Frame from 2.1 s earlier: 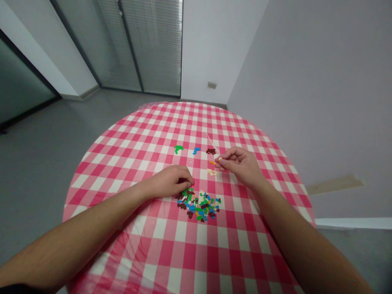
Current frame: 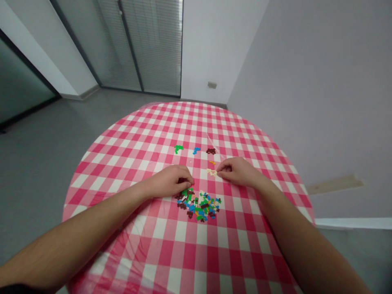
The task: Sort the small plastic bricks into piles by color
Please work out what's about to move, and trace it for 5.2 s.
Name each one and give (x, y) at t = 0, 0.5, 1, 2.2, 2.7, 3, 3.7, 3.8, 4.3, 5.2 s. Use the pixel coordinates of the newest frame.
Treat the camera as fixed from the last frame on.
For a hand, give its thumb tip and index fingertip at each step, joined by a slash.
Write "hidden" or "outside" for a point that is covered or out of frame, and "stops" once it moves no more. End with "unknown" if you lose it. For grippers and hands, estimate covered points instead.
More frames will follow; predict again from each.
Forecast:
small green brick: hidden hidden (190, 188) (199, 177) (197, 172) (181, 153) (175, 152) (175, 152) (174, 153) hidden
small green brick: hidden hidden hidden hidden hidden hidden (188, 190) (188, 190) (188, 188) (195, 173)
left hand: (189, 183)/(193, 188) (181, 183)/(192, 186) (181, 181)/(190, 185) (195, 178)/(199, 179) (192, 172)/(197, 173) (178, 153)/(181, 154) (174, 152)/(175, 152) (174, 152)/(175, 151) (171, 153)/(172, 154) (193, 173)/(195, 173)
right hand: (219, 173)/(217, 174) (213, 170)/(209, 171) (193, 191)/(190, 190) (199, 176)/(208, 171) (200, 175)/(205, 171) (201, 175)/(203, 173) (190, 189)/(187, 190) (190, 190)/(187, 190) (191, 186)/(189, 190) (195, 175)/(199, 173)

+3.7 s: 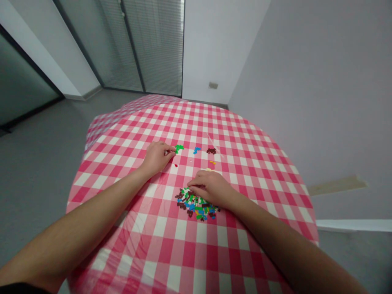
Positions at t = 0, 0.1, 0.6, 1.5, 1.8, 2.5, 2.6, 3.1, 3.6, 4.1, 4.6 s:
small green brick: (188, 189) (188, 189) (189, 187) (195, 172) (195, 171) (175, 151) (175, 151) (174, 152) (175, 152) (175, 152) hidden
small green brick: hidden hidden hidden hidden hidden hidden hidden (189, 192) (190, 191) (190, 191) (197, 172)
left hand: (174, 152)/(176, 151) (174, 151)/(176, 150) (171, 152)/(173, 153) (193, 173)/(195, 172) (193, 172)/(195, 172) (174, 150)/(174, 150) (173, 150)/(174, 150) (171, 151)/(172, 151) (170, 152)/(172, 152) (172, 151)/(173, 152) (178, 152)/(179, 154)
right hand: (191, 188)/(188, 189) (190, 189)/(187, 189) (192, 185)/(189, 189) (196, 174)/(199, 172) (196, 174)/(198, 171) (187, 190)/(184, 191) (188, 190)/(186, 191) (189, 189)/(190, 190) (191, 189)/(191, 190) (192, 189)/(191, 191) (200, 174)/(199, 175)

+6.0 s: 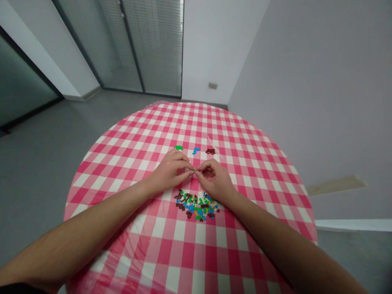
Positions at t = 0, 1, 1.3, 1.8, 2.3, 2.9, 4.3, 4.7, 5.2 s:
small green brick: (195, 171) (195, 171) (196, 170) (184, 157) (172, 150) (174, 152) hidden hidden hidden
left hand: (193, 171)/(194, 171) (193, 172)/(195, 172) (193, 172)/(195, 173) (182, 156)/(183, 158) (169, 149)/(171, 151) (168, 152)/(173, 151) stops
right hand: (196, 174)/(200, 171) (197, 174)/(199, 171) (196, 175)/(201, 170) (197, 171)/(201, 168) (197, 173)/(198, 169) (196, 183)/(191, 185) (188, 197)/(181, 196) (191, 199)/(185, 202) (188, 197)/(185, 199)

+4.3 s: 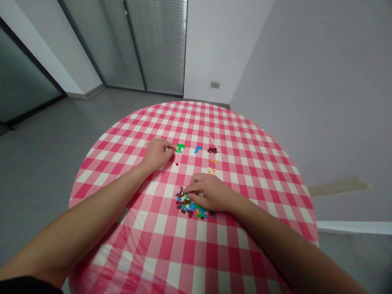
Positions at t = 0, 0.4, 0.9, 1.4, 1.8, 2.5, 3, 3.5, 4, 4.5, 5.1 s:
small green brick: hidden (187, 197) (186, 197) (187, 195) (197, 174) (198, 168) (197, 168) (198, 166) (197, 167) (197, 166) (176, 150)
left hand: (171, 149)/(176, 149) (171, 150)/(176, 150) (170, 150)/(176, 150) (173, 148)/(176, 149) (179, 153)/(184, 154) (196, 168)/(199, 169) (195, 165)/(197, 169) (197, 168)/(199, 170) (196, 166)/(198, 170) (195, 167)/(197, 166) (173, 150)/(173, 150)
right hand: (189, 195)/(183, 194) (193, 197)/(187, 200) (189, 195)/(186, 197) (191, 195)/(188, 197) (197, 176)/(196, 176) (198, 167)/(208, 167) (198, 170)/(197, 169) (199, 167)/(196, 167) (199, 168)/(196, 167) (198, 168)/(196, 166) (201, 168)/(197, 167)

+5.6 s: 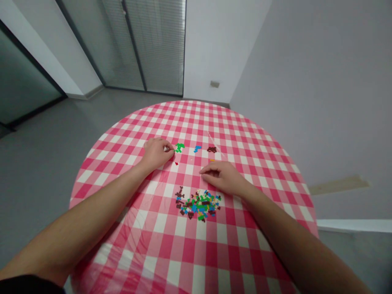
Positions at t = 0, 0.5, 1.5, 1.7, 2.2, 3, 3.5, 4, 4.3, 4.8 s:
small beige brick: hidden (197, 192) (219, 171) (218, 171) (216, 172) hidden hidden hidden hidden hidden
small blue brick: hidden hidden hidden hidden hidden (206, 194) (204, 193) (206, 195) (206, 190) (208, 166)
left hand: (173, 150)/(173, 151) (174, 150)/(176, 150) (172, 149)/(175, 151) (172, 149)/(175, 151) (172, 149)/(175, 151) (172, 149)/(175, 150) (172, 149)/(175, 150) (173, 149)/(175, 151) (172, 149)/(175, 151) (185, 156)/(188, 156)
right hand: (204, 175)/(200, 175) (200, 191)/(195, 195) (223, 173)/(221, 172) (224, 173)/(222, 172) (221, 174)/(218, 175) (213, 194)/(210, 195) (211, 193)/(206, 197) (214, 195)/(207, 198) (212, 193)/(209, 193) (205, 168)/(204, 163)

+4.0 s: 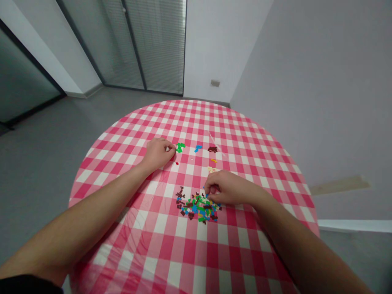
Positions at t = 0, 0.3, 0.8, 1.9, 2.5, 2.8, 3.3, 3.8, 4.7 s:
small blue brick: (206, 195) (207, 190) (208, 166) (200, 170) (197, 171) (196, 171) (196, 171) (187, 162) (187, 150)
tiny blue brick: hidden (205, 188) (205, 188) (205, 188) (205, 188) (205, 188) (205, 188) (204, 189) (206, 180)
left hand: (173, 149)/(176, 150) (172, 149)/(176, 150) (186, 156)/(188, 156) (199, 169)/(199, 169) (196, 170)/(198, 171) (194, 171)/(199, 172) (196, 170)/(195, 172) (186, 159)/(186, 162) (187, 149)/(187, 152)
right hand: (215, 196)/(208, 198) (213, 194)/(209, 193) (206, 168)/(204, 164) (202, 170)/(199, 174) (206, 166)/(203, 171) (204, 170)/(200, 173) (208, 165)/(204, 166) (206, 188)/(203, 194) (212, 181)/(208, 184)

